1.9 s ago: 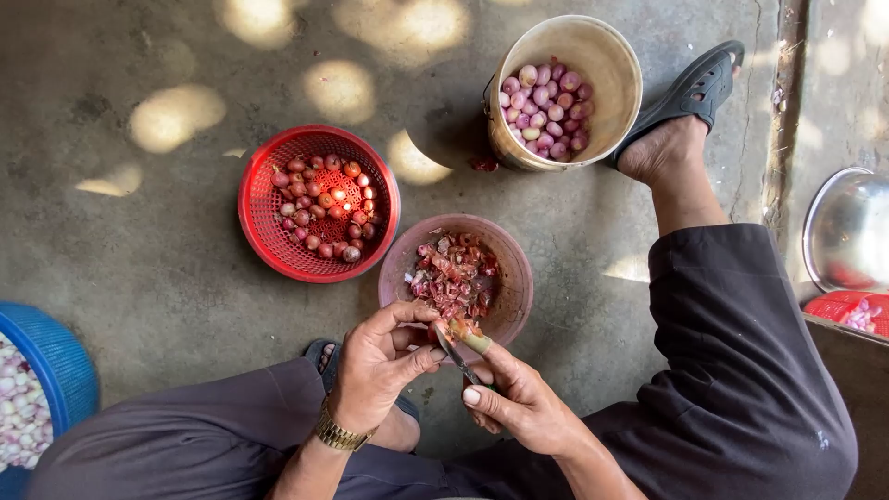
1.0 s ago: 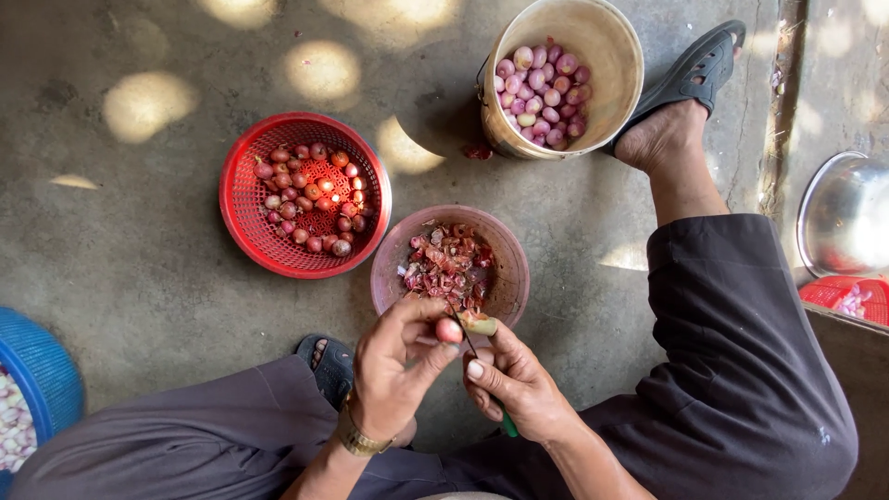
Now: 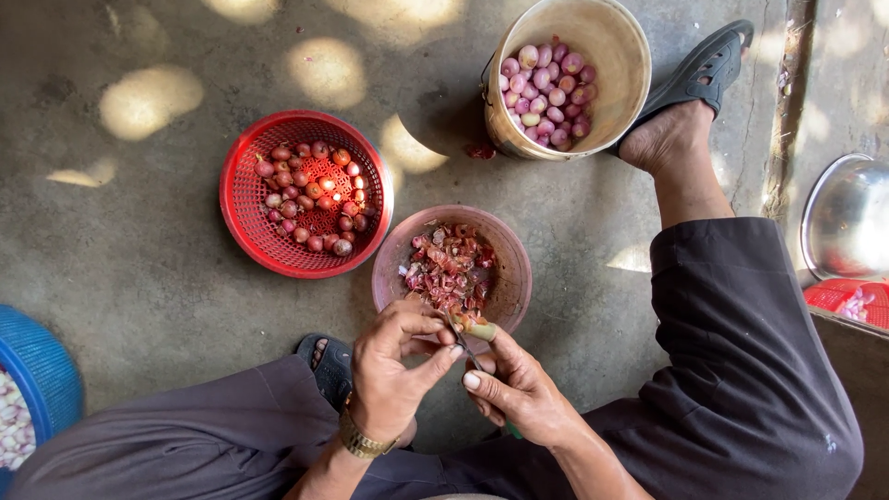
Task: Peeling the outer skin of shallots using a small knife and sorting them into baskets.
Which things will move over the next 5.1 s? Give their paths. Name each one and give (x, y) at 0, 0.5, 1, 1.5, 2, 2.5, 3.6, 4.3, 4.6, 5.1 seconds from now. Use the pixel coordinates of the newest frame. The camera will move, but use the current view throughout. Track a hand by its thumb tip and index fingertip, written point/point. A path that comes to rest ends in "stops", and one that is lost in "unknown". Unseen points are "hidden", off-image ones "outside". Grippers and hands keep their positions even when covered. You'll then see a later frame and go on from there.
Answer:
small green-handled knife: (478, 369) (491, 367) (472, 372) (473, 368) (471, 364) (474, 368) (501, 350) (487, 360) (500, 352) (473, 364)
left hand: (458, 354)/(442, 331) (424, 334)/(435, 312) (440, 340)/(436, 315) (446, 344)/(444, 325) (447, 345)/(446, 321) (444, 353)/(440, 322) (448, 351)/(450, 322) (451, 352)/(441, 317) (448, 348)/(451, 328) (445, 350)/(437, 315)
right hand: (469, 379)/(457, 323) (478, 358)/(471, 311) (468, 385)/(458, 318) (472, 373)/(458, 324) (468, 382)/(455, 325) (472, 389)/(457, 322) (492, 351)/(485, 301) (480, 365)/(466, 318) (490, 351)/(485, 299) (472, 385)/(458, 320)

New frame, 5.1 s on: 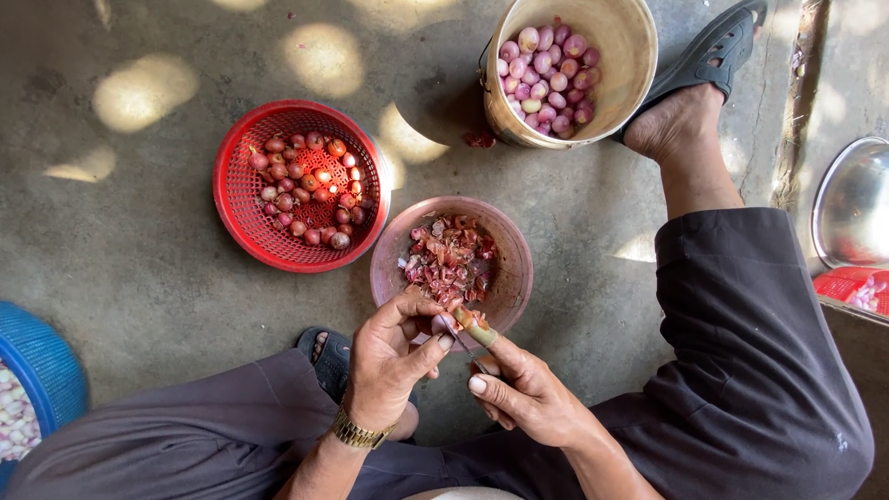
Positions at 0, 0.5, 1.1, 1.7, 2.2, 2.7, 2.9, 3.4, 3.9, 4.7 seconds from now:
small green-handled knife: (474, 361) (495, 365) (478, 359) (474, 361) (492, 364) (480, 363) (481, 358) (495, 354) stops
left hand: (444, 348)/(436, 312) (445, 347)/(446, 316) (453, 348)/(435, 316) (448, 349)/(426, 291) (452, 345)/(444, 314) (453, 347)/(446, 306) (455, 352)/(439, 317) (456, 346)/(455, 316) (437, 327)/(441, 301) (442, 335)/(452, 309)
right hand: (472, 383)/(457, 317) (484, 367)/(471, 314) (475, 371)/(458, 323) (474, 384)/(460, 316) (484, 370)/(468, 321) (479, 381)/(470, 307) (476, 375)/(459, 321) (488, 363)/(475, 314) (486, 362)/(473, 302) (488, 360)/(473, 311)

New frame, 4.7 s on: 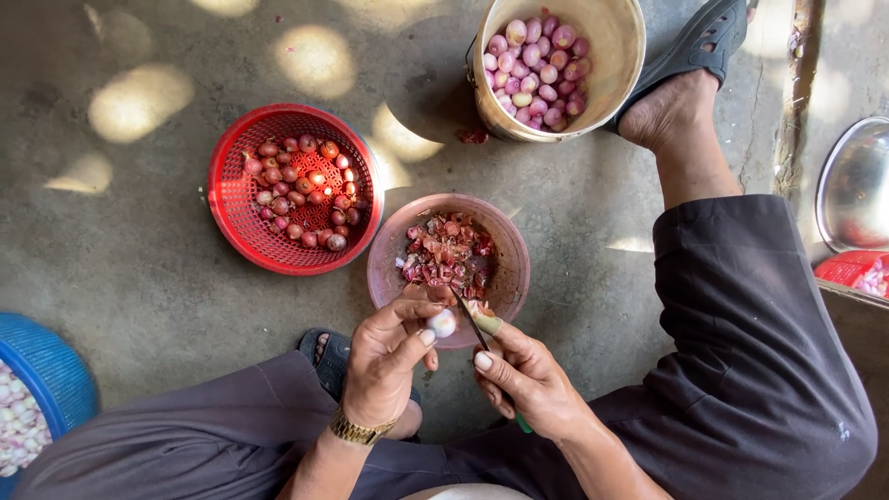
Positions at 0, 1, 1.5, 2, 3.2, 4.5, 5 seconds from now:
small green-handled knife: (490, 356) (500, 348) (503, 346) (505, 376) (532, 311) (491, 335) (479, 339)
pale purple shallot: (442, 324) (453, 329) (588, 67) hidden hidden hidden hidden
purple shallot: hidden hidden hidden hidden hidden (432, 280) (436, 305)
left hand: (433, 338)/(441, 312) (443, 336)/(452, 310) (563, 193)/(575, 116) (520, 334)/(525, 314) (408, 226)/(406, 233) (441, 302)/(438, 256) (442, 329)/(433, 290)
right hand: (481, 361)/(465, 312) (488, 345)/(477, 292) (496, 309)/(496, 272) (494, 317)/(493, 307) (524, 296)/(516, 246) (484, 327)/(458, 272) (478, 360)/(456, 301)

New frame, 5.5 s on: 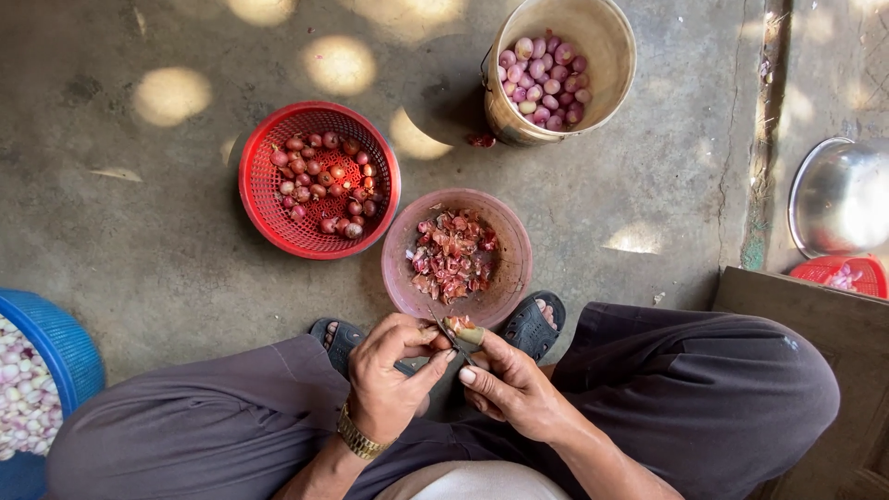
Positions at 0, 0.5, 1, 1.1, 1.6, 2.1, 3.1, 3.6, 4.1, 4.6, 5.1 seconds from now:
small green-handled knife: (469, 362) (488, 363) (485, 372) (471, 366) (482, 367) (496, 349) (486, 358) (488, 359) (478, 368) stops
purple shallot: (439, 340) (442, 329) (433, 321) (434, 325) (443, 333) (439, 321) (448, 333) (449, 330) (441, 332) stops
left hand: (447, 353)/(436, 336) (442, 343)/(440, 317) (438, 341)/(433, 299) (438, 346)/(429, 314) (449, 356)/(436, 326) (426, 335)/(435, 302) (440, 350)/(442, 321) (435, 341)/(443, 317) (441, 348)/(440, 313) (438, 349)/(434, 321) (437, 348)/(435, 323)
right hand: (466, 374)/(449, 329) (480, 358)/(465, 316) (470, 372)/(464, 300) (465, 382)/(454, 314) (472, 368)/(454, 323) (490, 343)/(474, 299) (485, 364)/(455, 324) (487, 363)/(460, 318) (475, 373)/(453, 317) (477, 379)/(446, 318) (483, 383)/(450, 315)

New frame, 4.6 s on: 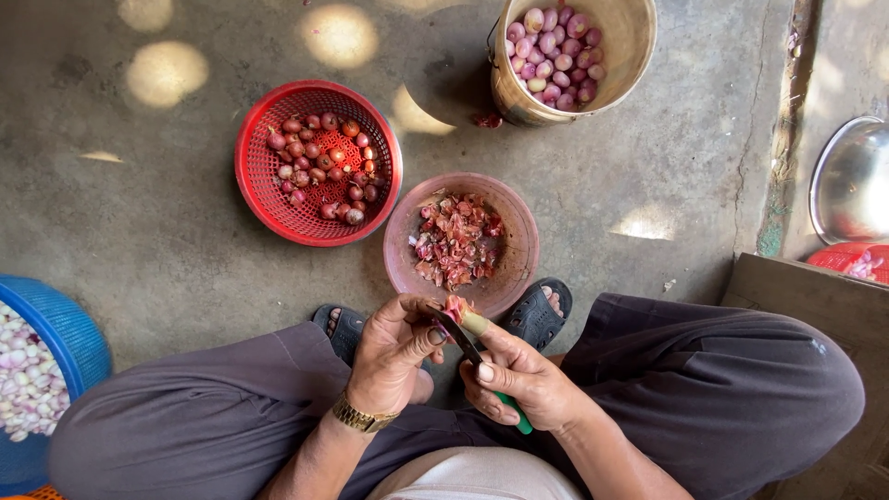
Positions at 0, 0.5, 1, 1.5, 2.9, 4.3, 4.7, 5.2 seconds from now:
small green-handled knife: (478, 364) (483, 364) (481, 361) (478, 357) (503, 329) (476, 329) (469, 349) (482, 345)
purple shallot: (442, 326) (445, 326) (444, 327) (436, 321) (441, 307) hidden hidden hidden
small reddish shallot: hidden hidden hidden hidden hidden (378, 196) (430, 300) (423, 292)
left hand: (438, 339)/(434, 310) (438, 338)/(436, 311) (443, 344)/(436, 311) (444, 340)/(431, 308) (432, 322)/(436, 290) (372, 194)/(376, 184) (433, 321)/(431, 277) (418, 303)/(426, 271)
right hand: (478, 372)/(447, 306) (483, 377)/(450, 304) (480, 372)/(450, 310) (470, 363)/(450, 312) (495, 323)/(487, 266) (462, 321)/(462, 262) (468, 345)/(446, 291) (480, 342)/(459, 293)

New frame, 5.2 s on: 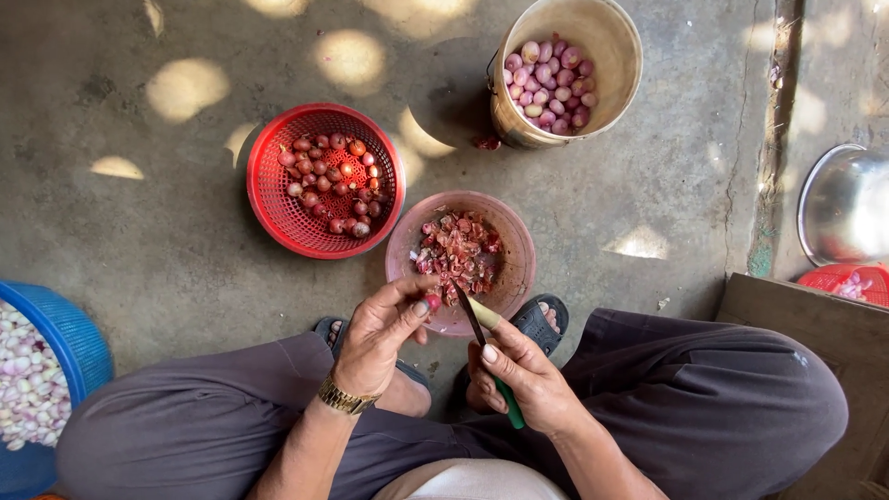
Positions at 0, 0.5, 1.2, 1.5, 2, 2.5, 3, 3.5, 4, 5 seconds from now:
small reddish shallot: (431, 301) (449, 311) (447, 322) (451, 325) (455, 327) (450, 313) (445, 317) (453, 325) (446, 311) (458, 324)
left hand: (426, 311)/(434, 282) (440, 324)/(442, 299) (450, 344)/(438, 312) (455, 339)/(444, 325) (464, 346)/(448, 326) (441, 325)/(447, 299) (446, 337)/(435, 309) (459, 344)/(450, 318) (437, 327)/(444, 296) (453, 336)/(455, 316)
right hand: (485, 351)/(465, 304) (485, 350)/(468, 305) (470, 375)/(460, 311) (473, 366)/(461, 317) (470, 361)/(461, 313) (481, 345)/(488, 278) (469, 372)/(461, 310) (476, 360)/(463, 321) (483, 349)/(482, 286) (490, 364)/(464, 312)

